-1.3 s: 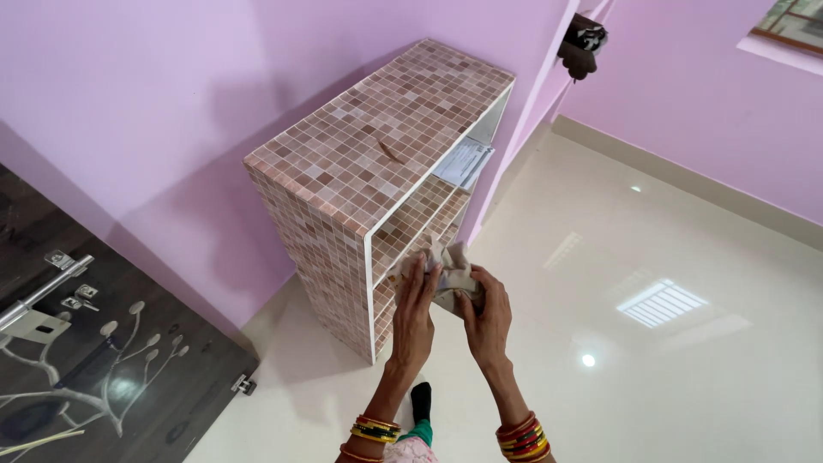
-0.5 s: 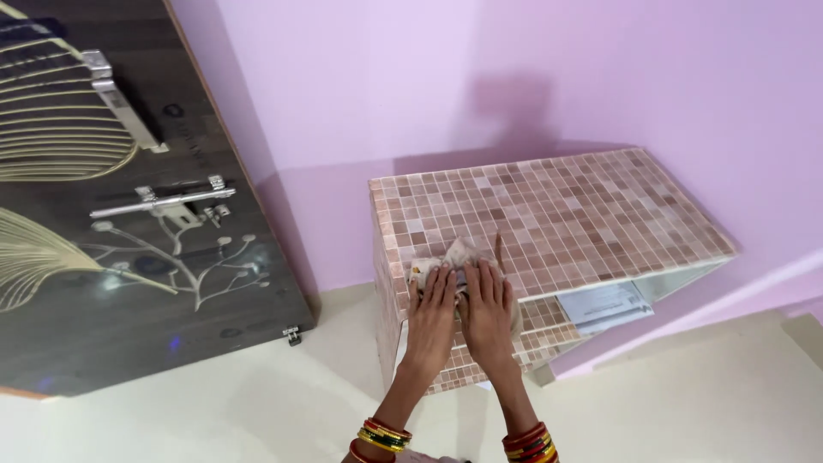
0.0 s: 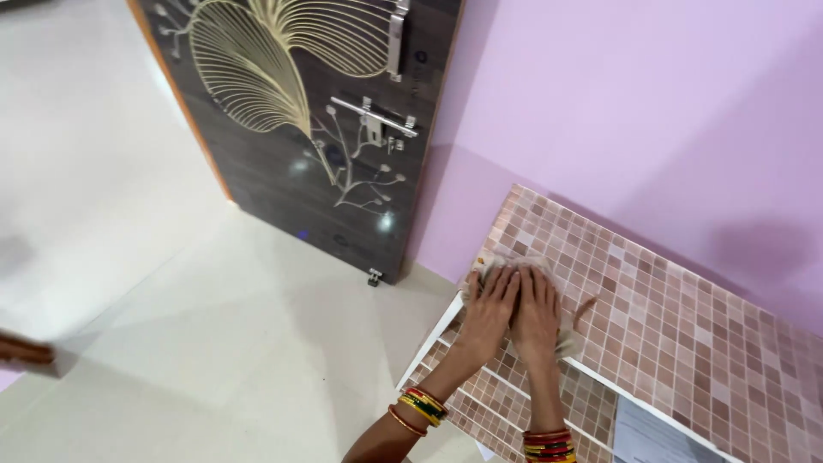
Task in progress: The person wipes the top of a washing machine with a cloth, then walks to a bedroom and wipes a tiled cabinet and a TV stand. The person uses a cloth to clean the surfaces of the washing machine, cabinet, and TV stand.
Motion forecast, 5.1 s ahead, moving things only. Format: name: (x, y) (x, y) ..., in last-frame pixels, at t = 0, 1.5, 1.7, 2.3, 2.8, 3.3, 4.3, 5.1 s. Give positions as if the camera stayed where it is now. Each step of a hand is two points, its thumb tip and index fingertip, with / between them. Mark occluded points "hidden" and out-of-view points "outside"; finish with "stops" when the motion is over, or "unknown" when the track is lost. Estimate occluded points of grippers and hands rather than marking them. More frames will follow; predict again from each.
beige cleaning cloth: (517, 289) (652, 337) (666, 347) (692, 362) (721, 377) (706, 366) (698, 374) (568, 342)
left hand: (500, 310)/(513, 272) (676, 371)/(680, 336) (700, 387)/(703, 352) (720, 414)/(716, 382) (769, 433)/(763, 404) (742, 414)/(742, 385) (737, 424)/(736, 400) (558, 370)/(567, 341)
right hand: (522, 301)/(528, 267) (662, 350)/(669, 316) (675, 360)/(688, 327) (692, 379)/(709, 350) (730, 396)/(744, 365) (726, 398)/(742, 368) (691, 395)/(709, 361) (569, 363)/(573, 331)

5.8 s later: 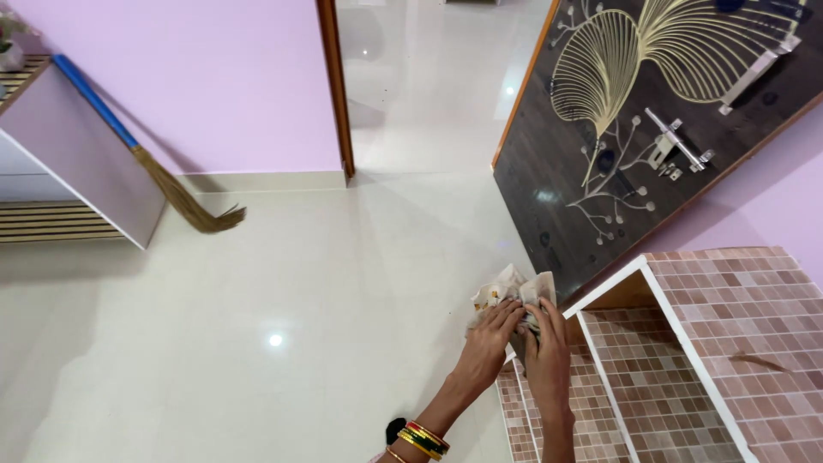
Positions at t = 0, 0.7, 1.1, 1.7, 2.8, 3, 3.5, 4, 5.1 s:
beige cleaning cloth: (516, 304) (311, 296) (168, 296) (50, 246) outside outside outside outside outside
left hand: (507, 341)/(521, 306) (299, 331)/(311, 295) (163, 334)/(166, 296) (52, 279)/(47, 242) outside outside outside outside outside
right hand: (525, 328)/(529, 306) (326, 314)/(323, 289) (192, 314)/(182, 289) (80, 255)/(56, 236) outside outside outside outside outside

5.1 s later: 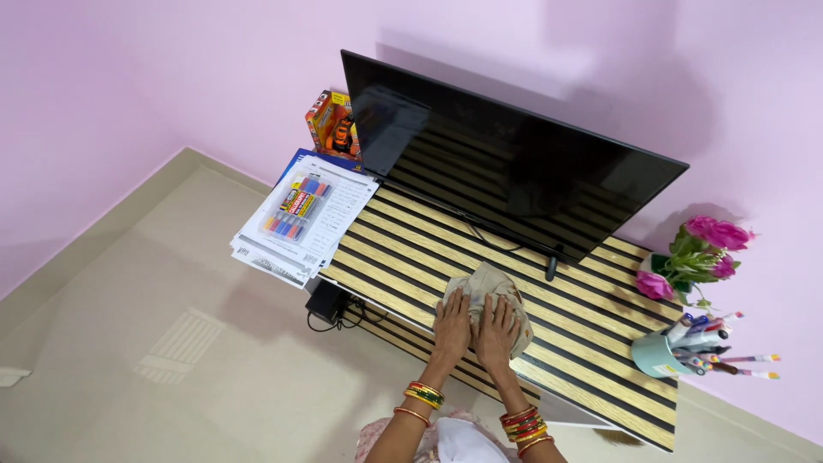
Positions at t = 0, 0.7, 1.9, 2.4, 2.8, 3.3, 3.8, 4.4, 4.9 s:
beige cleaning cloth: (486, 304) (424, 259) (390, 241) (384, 263) (384, 264) (384, 264) (385, 263) (398, 251) (422, 252)
left hand: (468, 316)/(465, 294) (409, 278)/(401, 252) (370, 253)/(376, 233) (363, 280)/(369, 257) (365, 280)/(370, 256) (366, 278)/(371, 256) (365, 276)/(376, 253) (381, 256)/(390, 236) (402, 260)/(419, 239)
right hand: (472, 319)/(489, 294) (415, 279)/(423, 252) (378, 261)/(389, 237) (371, 283)/(384, 261) (371, 283)/(383, 261) (372, 285)/(383, 260) (372, 280)/(387, 255) (385, 263)/(403, 243) (409, 263)/(428, 243)

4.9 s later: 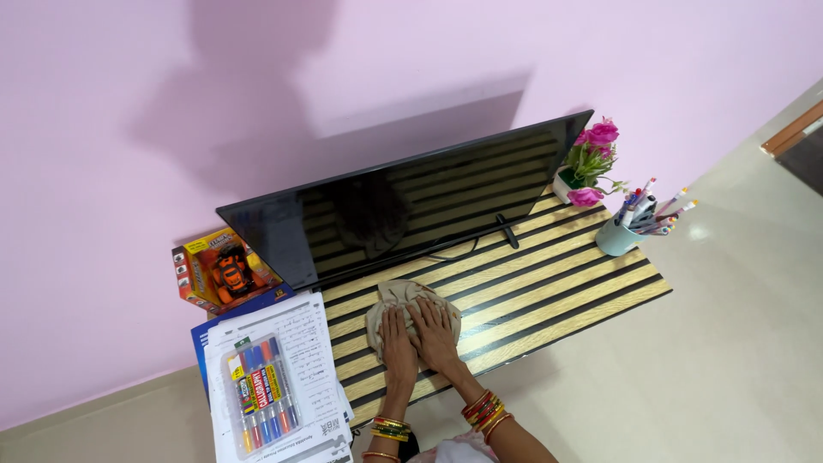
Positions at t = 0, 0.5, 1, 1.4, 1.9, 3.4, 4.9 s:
beige cleaning cloth: (411, 316) (469, 292) (527, 280) (544, 266) (541, 230) (562, 298) (502, 327)
left hand: (401, 339)/(399, 308) (464, 309)/(460, 281) (526, 299)/(522, 272) (542, 282)/(539, 257) (539, 248)/(536, 223) (557, 322)/(557, 297) (496, 357)/(493, 330)
right hand: (409, 334)/(410, 304) (469, 308)/(471, 279) (528, 296)/(533, 271) (546, 278)/(553, 256) (545, 240)/(547, 220) (565, 313)/(565, 291) (506, 340)/(499, 317)

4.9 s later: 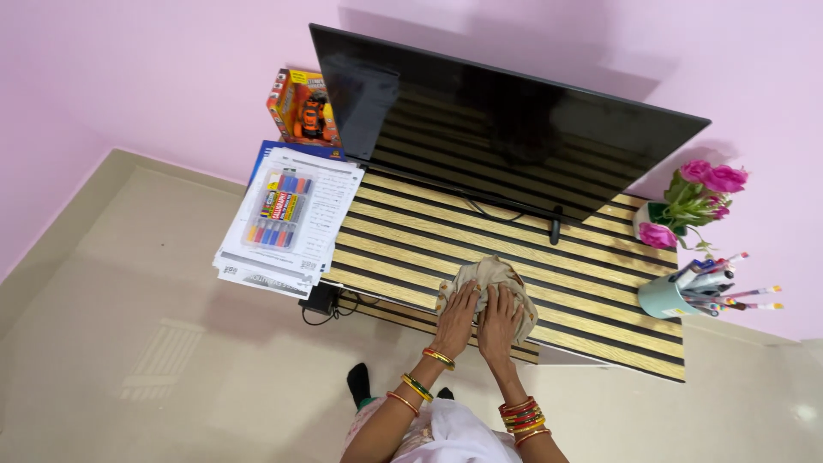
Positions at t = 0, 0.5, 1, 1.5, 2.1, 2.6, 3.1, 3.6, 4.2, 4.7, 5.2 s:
beige cleaning cloth: (487, 295) (409, 266) (383, 242) (391, 207) (396, 207) (403, 239) (446, 249) (483, 254) (525, 283) (571, 316) (615, 334)
left hand: (464, 313)/(477, 290) (386, 286)/(394, 257) (365, 257)/(367, 232) (375, 221)/(375, 199) (376, 218)/(382, 197) (389, 249)/(400, 229) (435, 256)/(450, 239) (474, 263)/(491, 245) (518, 294)/(534, 279) (563, 328)/(581, 313) (607, 352)/(626, 337)
right hand: (484, 308)/(491, 286) (405, 280)/(409, 256) (381, 254)/(383, 232) (387, 218)/(389, 198) (391, 219)/(397, 200) (396, 252)/(413, 239) (443, 261)/(461, 252) (482, 267)/(502, 259) (519, 298)/(543, 298) (565, 332)/(589, 332) (607, 355)/(636, 357)

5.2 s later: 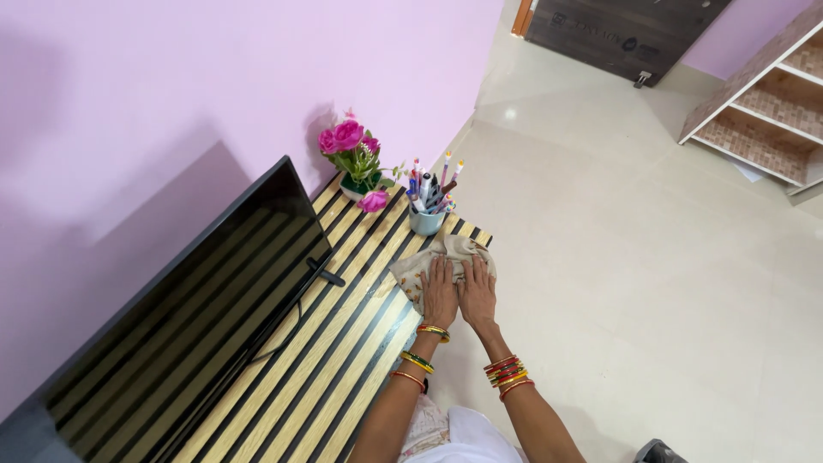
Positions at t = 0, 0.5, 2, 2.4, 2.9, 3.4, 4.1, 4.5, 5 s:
beige cleaning cloth: (444, 268) (452, 257) (369, 392) (334, 441) outside outside outside (263, 443) (285, 409)
left hand: (456, 282)/(449, 260) (461, 272)/(456, 252) (364, 430)/(353, 403) outside/(311, 454) outside outside outside (254, 460)/(231, 439) (286, 418)/(261, 403)
right hand: (459, 282)/(466, 261) (466, 271)/(472, 250) (376, 414)/(373, 388) outside/(337, 435) outside outside outside/(253, 448) (261, 455)/(257, 423) (288, 417)/(278, 389)

